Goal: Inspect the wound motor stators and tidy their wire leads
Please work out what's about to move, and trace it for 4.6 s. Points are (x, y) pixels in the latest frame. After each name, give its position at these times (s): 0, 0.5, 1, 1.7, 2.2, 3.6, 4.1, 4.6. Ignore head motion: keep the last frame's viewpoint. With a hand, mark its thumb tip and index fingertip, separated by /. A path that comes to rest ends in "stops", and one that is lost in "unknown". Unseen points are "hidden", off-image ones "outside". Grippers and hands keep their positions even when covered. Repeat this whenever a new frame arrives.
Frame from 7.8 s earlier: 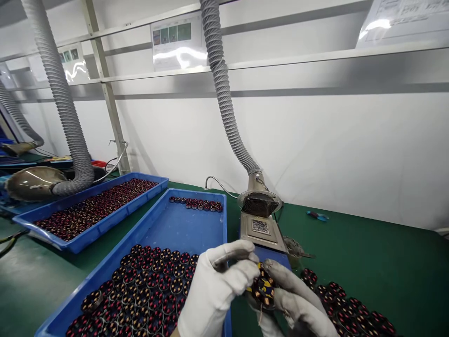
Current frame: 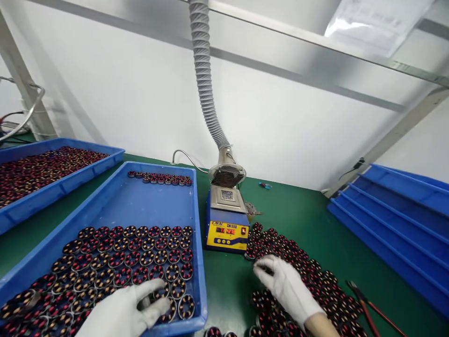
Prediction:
wound motor stator with copper coils: (265, 271) (255, 252) (265, 229) (263, 242) (267, 250) (260, 236) (252, 241) (245, 243)
right hand: (254, 264)/(251, 270) (238, 255)/(233, 244) (285, 225)/(265, 210) (264, 247)/(260, 237) (279, 238)/(274, 242) (275, 233)/(254, 221) (261, 235)/(246, 223) (257, 241)/(238, 224)

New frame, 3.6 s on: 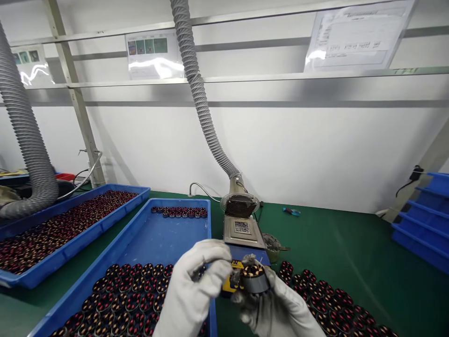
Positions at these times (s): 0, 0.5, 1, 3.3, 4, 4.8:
wound motor stator with copper coils: (254, 278) (247, 284) (240, 286) (239, 285) (243, 283) (244, 284)
left hand: (231, 275)/(240, 264) (224, 265)/(232, 271) (220, 264)/(229, 266) (235, 267)/(238, 255) (215, 247)/(216, 243) (234, 263)/(239, 263)
right hand: (268, 275)/(250, 261) (256, 277)/(242, 263) (252, 284)/(236, 263) (240, 295)/(253, 294) (237, 286)/(245, 285) (241, 287)/(250, 283)

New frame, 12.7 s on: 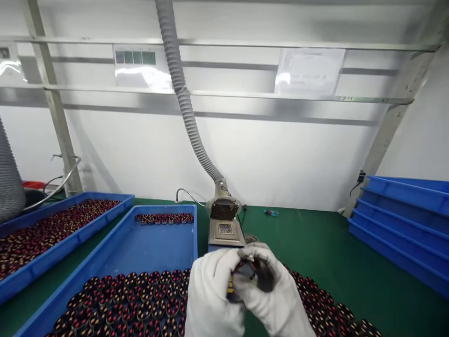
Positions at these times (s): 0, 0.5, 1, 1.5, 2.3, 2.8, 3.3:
wound motor stator with red coils: (243, 272) (241, 281) (235, 271) (228, 271) (227, 274) (224, 274) (231, 274)
left hand: (237, 281)/(245, 253) (236, 281)/(244, 266) (235, 273)/(234, 258) (210, 258)/(220, 264) (222, 271)/(231, 263) (217, 269)/(226, 269) (245, 301)/(241, 260)
right hand: (237, 276)/(240, 256) (257, 256)/(248, 259) (259, 267)/(251, 249) (233, 263)/(222, 254) (228, 267)/(220, 256) (229, 267)/(221, 256) (237, 262)/(228, 259)

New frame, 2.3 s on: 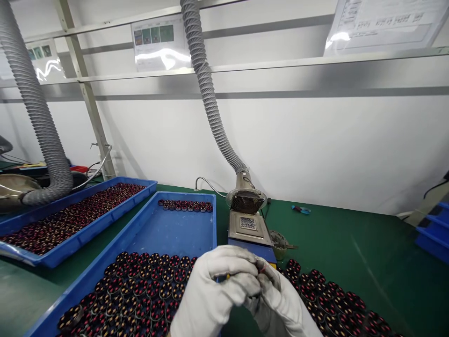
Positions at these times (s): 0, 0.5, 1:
left hand: (248, 280)/(260, 274) (242, 276)/(254, 280) (285, 336)/(277, 276)
right hand: (255, 274)/(244, 258) (257, 275)/(245, 257) (268, 271)/(255, 264)

